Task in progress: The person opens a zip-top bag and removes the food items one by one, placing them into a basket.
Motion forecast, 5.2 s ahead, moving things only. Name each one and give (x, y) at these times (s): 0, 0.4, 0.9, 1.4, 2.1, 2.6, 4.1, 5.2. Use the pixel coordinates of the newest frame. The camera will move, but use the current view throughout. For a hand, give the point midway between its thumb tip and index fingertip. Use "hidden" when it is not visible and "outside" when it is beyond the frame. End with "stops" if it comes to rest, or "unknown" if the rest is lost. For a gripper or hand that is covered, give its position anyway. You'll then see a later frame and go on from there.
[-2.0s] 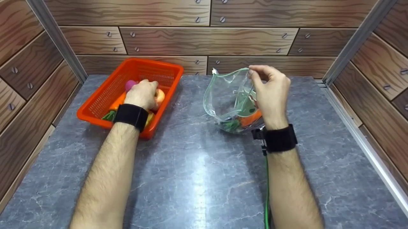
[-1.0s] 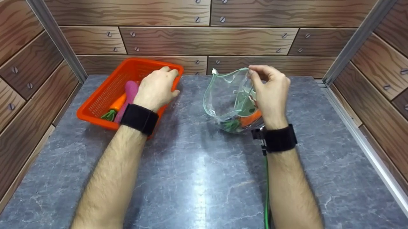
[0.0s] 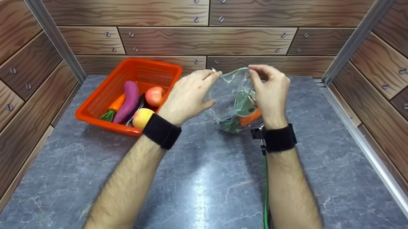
orange carrot with green top: hidden hidden (233, 104) (233, 104) (233, 105) (232, 103) (231, 98) (227, 89)
left hand: (224, 91) (231, 99) (235, 107) (236, 108) (230, 119) (229, 118) (230, 102) (226, 91)
right hand: (255, 72) (254, 72) (254, 72) (253, 73) (248, 77) (249, 78) (252, 76) (255, 74)

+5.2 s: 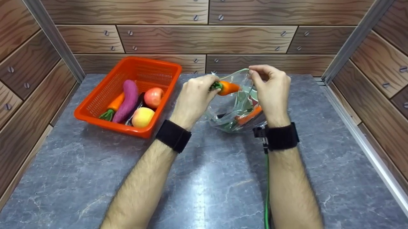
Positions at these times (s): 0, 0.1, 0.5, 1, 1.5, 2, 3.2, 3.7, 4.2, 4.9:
orange carrot with green top: (227, 88) (226, 87) (222, 82) (210, 75) (194, 66) (169, 61) (153, 81) (157, 86) (160, 90) (161, 91)
left hand: (226, 90) (225, 89) (219, 83) (204, 73) (184, 64) (162, 61) (152, 78) (158, 86) (162, 94) (161, 97)

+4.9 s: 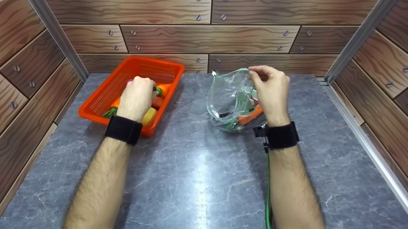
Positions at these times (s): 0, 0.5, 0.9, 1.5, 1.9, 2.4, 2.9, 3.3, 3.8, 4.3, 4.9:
left hand: (164, 96) (157, 97) (157, 97) (161, 100) (174, 99) (199, 97) (223, 101) (235, 104) (239, 105) (237, 118) (237, 126)

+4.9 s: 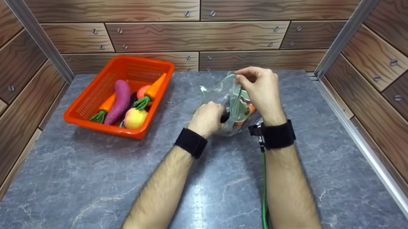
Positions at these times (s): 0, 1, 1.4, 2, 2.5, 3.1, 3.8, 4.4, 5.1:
orange carrot with green top: (244, 116) (242, 114) (237, 113) (233, 105) (227, 103) (215, 95) (194, 86) (179, 81) (142, 80)
left hand: (230, 125) (227, 127) (227, 123) (226, 112) (224, 106) (210, 98) (186, 90) (168, 86) (138, 86)

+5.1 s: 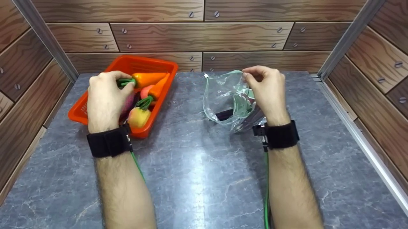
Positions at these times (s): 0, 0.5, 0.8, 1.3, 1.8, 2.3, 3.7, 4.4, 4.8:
orange carrot with green top: (147, 79) (134, 86) (134, 92) (139, 93) (139, 88) (141, 91) stops
left hand: (142, 85) (130, 88) (134, 94) (142, 101) (142, 99) (157, 89) (225, 99) (229, 113) (221, 119)

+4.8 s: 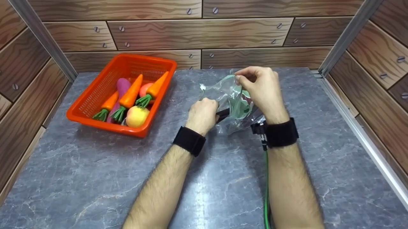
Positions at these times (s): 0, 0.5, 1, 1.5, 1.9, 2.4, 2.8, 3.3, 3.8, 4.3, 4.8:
dark purple eggplant: (223, 114) (222, 115) (222, 112) (222, 107) (220, 105) (216, 97) (208, 89) (195, 82) (185, 74) (176, 68) (150, 66)
left hand: (220, 117) (218, 120) (217, 117) (216, 111) (215, 106) (210, 96) (201, 88) (184, 81) (174, 75) (166, 71) (144, 68)

